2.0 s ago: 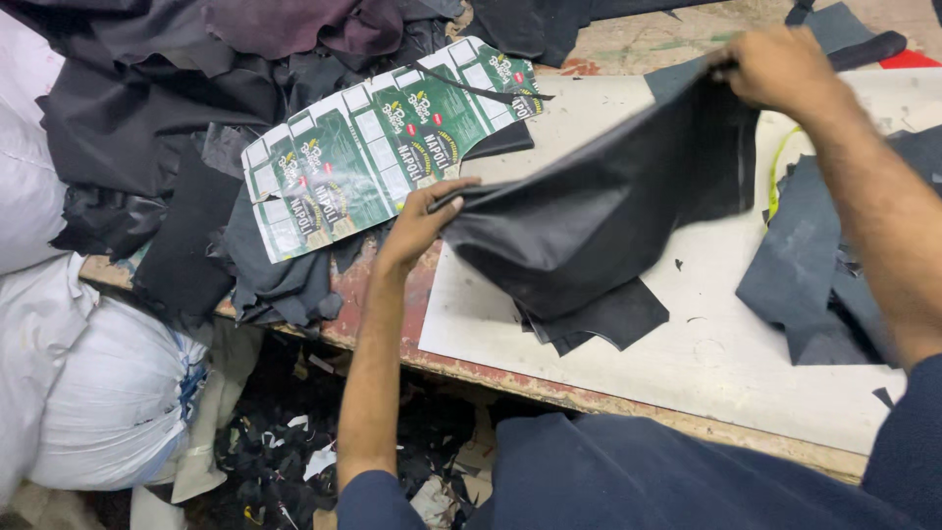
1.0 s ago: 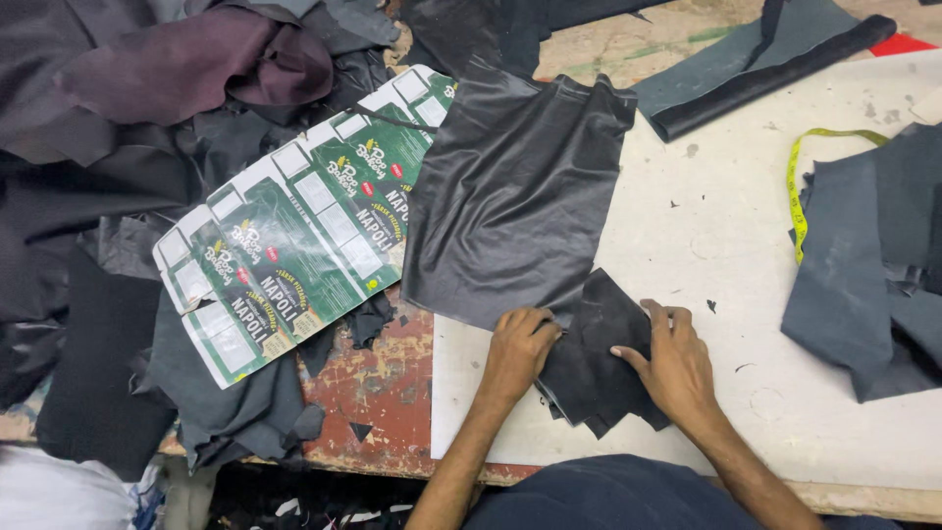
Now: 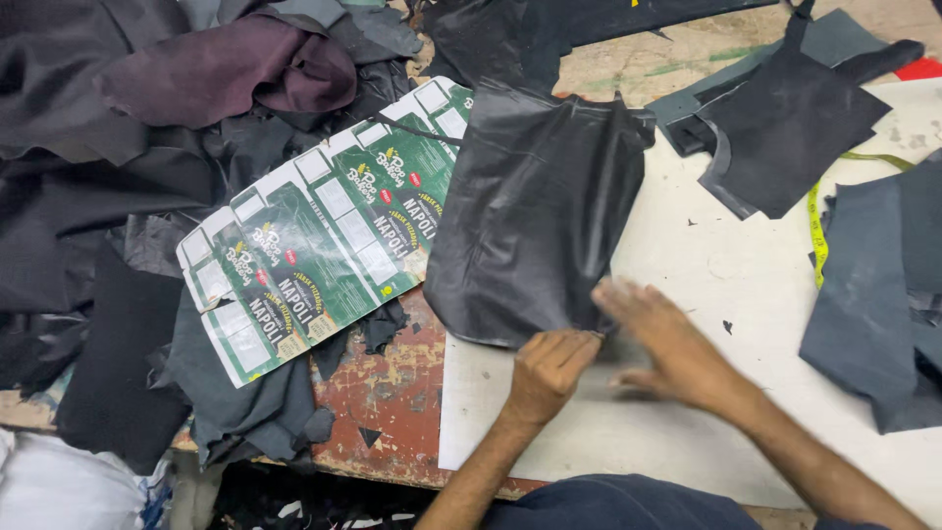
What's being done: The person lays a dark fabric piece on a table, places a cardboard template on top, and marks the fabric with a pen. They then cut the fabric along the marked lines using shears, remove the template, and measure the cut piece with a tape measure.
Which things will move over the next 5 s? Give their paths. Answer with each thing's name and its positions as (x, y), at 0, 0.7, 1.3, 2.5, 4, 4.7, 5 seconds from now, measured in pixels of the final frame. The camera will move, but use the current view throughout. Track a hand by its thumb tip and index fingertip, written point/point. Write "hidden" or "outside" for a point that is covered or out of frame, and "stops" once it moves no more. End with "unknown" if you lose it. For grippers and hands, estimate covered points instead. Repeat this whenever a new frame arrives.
large shiny black leather panel: (537, 213) (588, 288) (649, 328) stops
long matte black leather piece: hidden outside outside outside (581, 331) (573, 317) (570, 311)
left hand: (587, 346)/(591, 337) (507, 413)/(517, 388) (605, 401)/(579, 347) (745, 457)/(715, 385) (511, 347)/(490, 331) (529, 350)/(531, 342) (515, 332)/(519, 328)
right hand: (621, 374)/(617, 289) (722, 393)/(704, 377) (840, 390)/(839, 357) outside (646, 312)/(648, 262) (568, 399)/(571, 337) (608, 300)/(597, 271)

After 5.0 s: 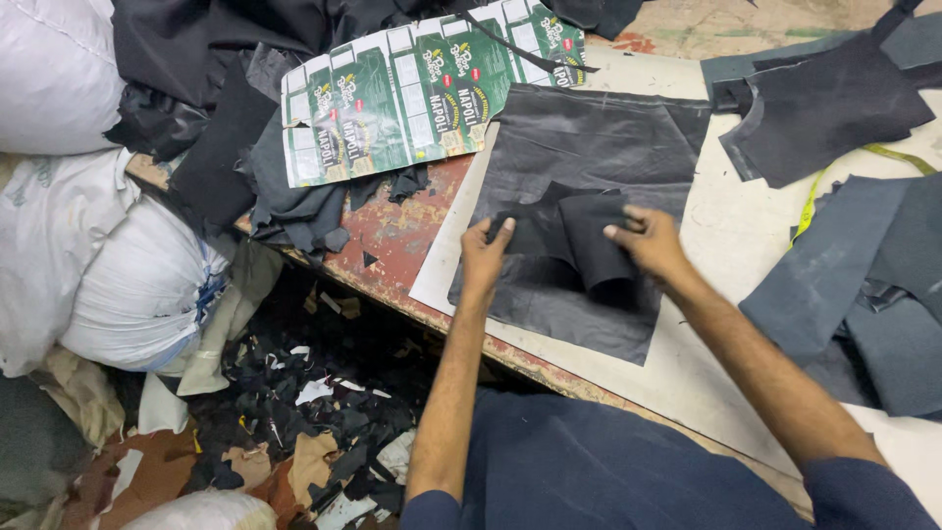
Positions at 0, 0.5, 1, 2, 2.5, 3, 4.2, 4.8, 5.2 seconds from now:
long matte black leather piece: (574, 238) (586, 213) (573, 216) (744, 267) (740, 272) (732, 262) (740, 246) stops
left hand: (512, 221)/(518, 222) (486, 303)/(494, 315) (424, 276)/(427, 280) (731, 127)/(720, 118) (717, 133)/(719, 116) (731, 120)/(720, 117) (687, 287)/(680, 242) (645, 335)/(631, 283) (638, 330)/(633, 287)
right hand: (607, 230)/(611, 208) (651, 116)/(655, 90) (672, 189)/(662, 132) (679, 402)/(685, 389) (710, 404)/(705, 384) (704, 410)/(691, 385) (695, 349)/(708, 310) (688, 258)/(726, 219) (695, 253)/(740, 216)

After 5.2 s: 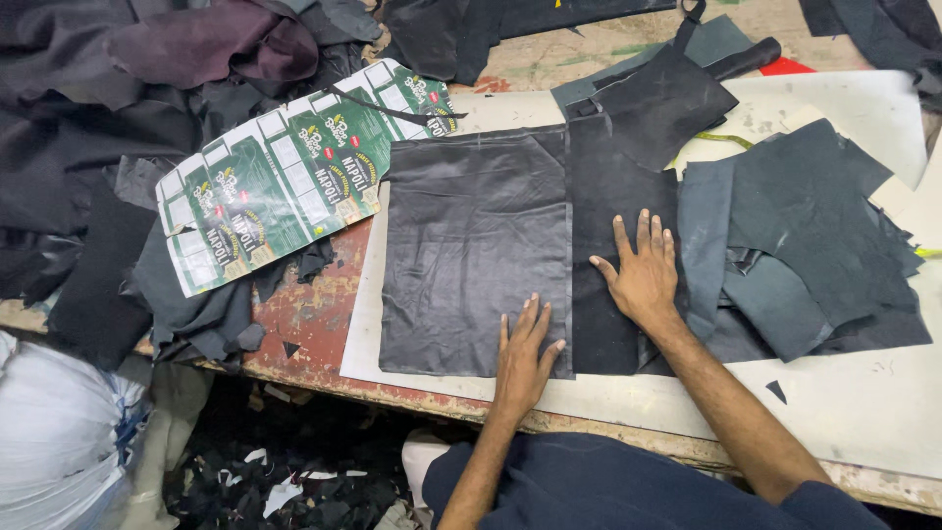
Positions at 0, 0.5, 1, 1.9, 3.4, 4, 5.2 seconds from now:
large shiny black leather panel: (475, 253) (475, 253) (475, 253) (475, 253) (475, 253) (475, 253) (514, 244)
left hand: (562, 344)/(547, 305) (589, 308)/(578, 266) (580, 309)/(579, 285) (585, 311)/(579, 288) (585, 310)/(579, 284) (580, 307)/(577, 284) (533, 293)/(523, 285)
right hand: (592, 258)/(619, 216) (586, 265)/(611, 217) (579, 264)/(608, 216) (601, 297)/(607, 262) (665, 385)/(664, 358) (667, 386)/(666, 356) (549, 313)/(540, 280)

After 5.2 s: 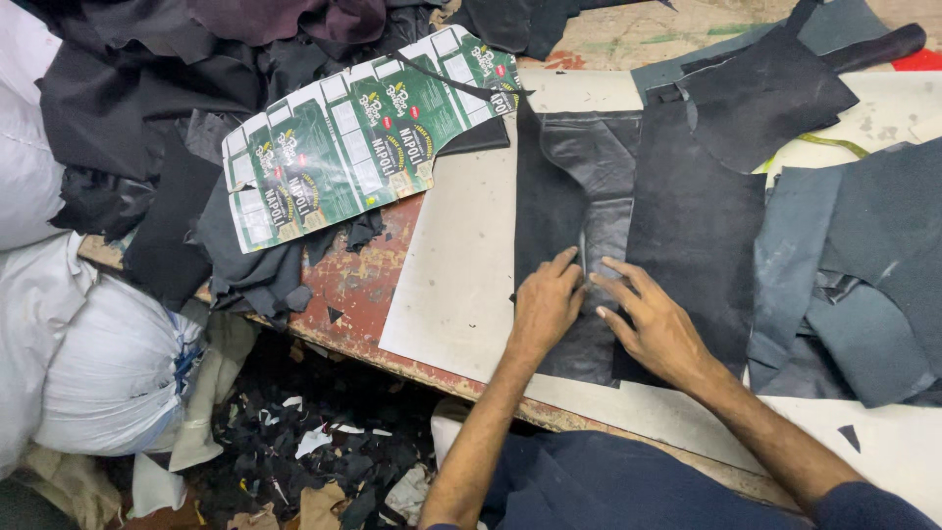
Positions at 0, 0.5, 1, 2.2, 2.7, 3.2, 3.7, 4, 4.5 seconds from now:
long matte black leather piece: (692, 247) (692, 247) (692, 247) (712, 272) (787, 315) (749, 364) (753, 384) (784, 269) (674, 267)
left hand: (585, 289)/(575, 280) (608, 323)/(601, 296) (557, 289)/(562, 264) (686, 284)/(624, 211) (623, 305)/(622, 275) (615, 256)/(599, 212) (732, 423)/(730, 348) (666, 391)/(670, 396) (626, 337)/(638, 334)
right hand: (602, 314)/(596, 279) (572, 228)/(568, 202) (585, 230)/(584, 198) (804, 148)/(775, 126) (837, 158)/(820, 151) (776, 275)/(778, 262) (801, 336)/(788, 305) (806, 116)/(812, 78) (666, 128)/(672, 115)

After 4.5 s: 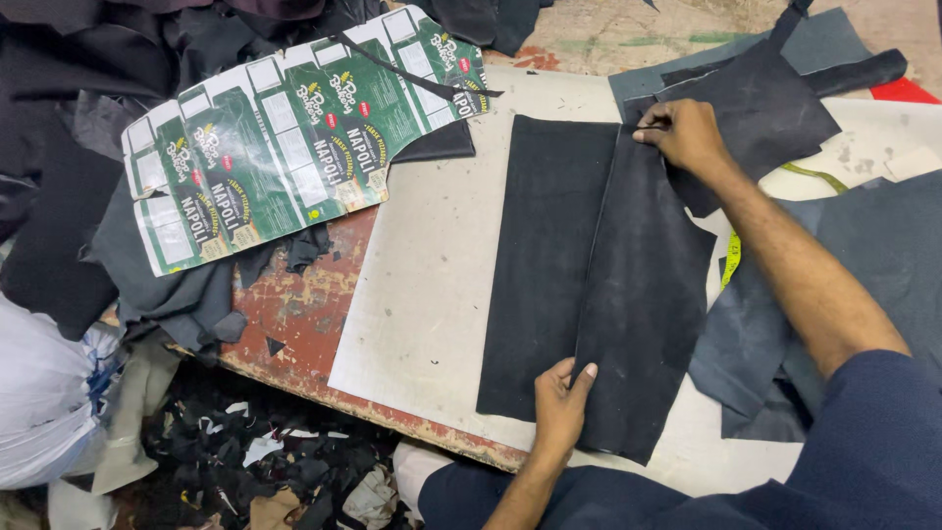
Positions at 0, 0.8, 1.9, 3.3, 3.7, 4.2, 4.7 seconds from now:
yellow tape measure: (733, 253) (733, 253) (733, 253) (733, 253) (764, 205) (753, 218) (762, 222)
left hand: (594, 366)/(606, 361) (601, 366)/(611, 375) (601, 401)/(612, 422) (623, 217)/(624, 183) stops
right hand: (636, 135)/(643, 121) (626, 135)/(635, 124) (619, 127)/(629, 117) (687, 233)/(716, 212) (689, 221)/(717, 197) (693, 233)/(734, 189) (719, 231)/(747, 187)

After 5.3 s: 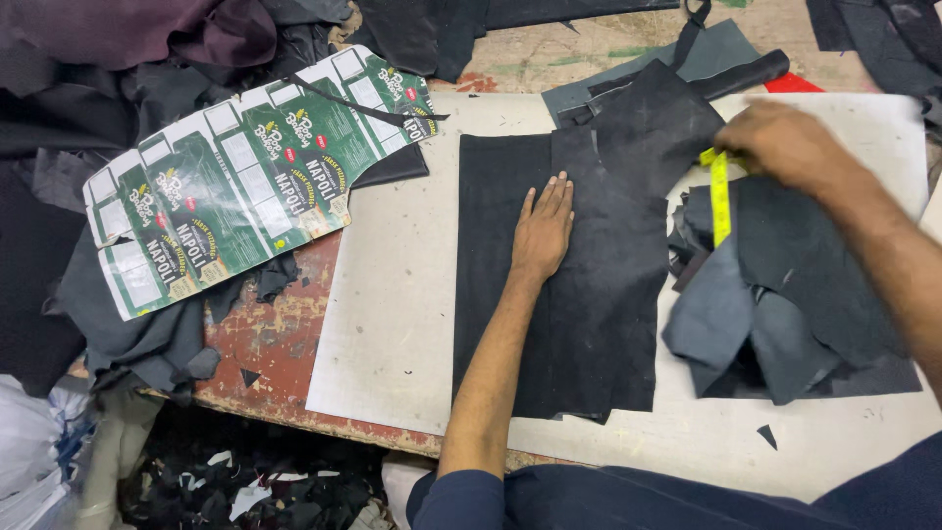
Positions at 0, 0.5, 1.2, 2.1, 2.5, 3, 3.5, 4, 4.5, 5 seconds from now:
yellow tape measure: (718, 191) (720, 228) outside (888, 282) (716, 217) (685, 231) (659, 215) (668, 223) (705, 226) (699, 221)
left hand: (571, 212)/(569, 182) (570, 213)/(568, 181) (566, 212)/(565, 182) (572, 207)/(569, 177) (573, 208)/(570, 177) (574, 209)/(569, 177) (567, 217)/(564, 189) (561, 235)/(560, 211) (573, 232)/(558, 200) (571, 231)/(555, 201)
right hand: (738, 160)/(718, 140) (669, 255)/(646, 246) outside outside (693, 104)/(689, 94) (591, 157)/(597, 150) (476, 186)/(472, 181) (469, 194)/(466, 187) (604, 230)/(609, 200) (621, 209)/(604, 195)

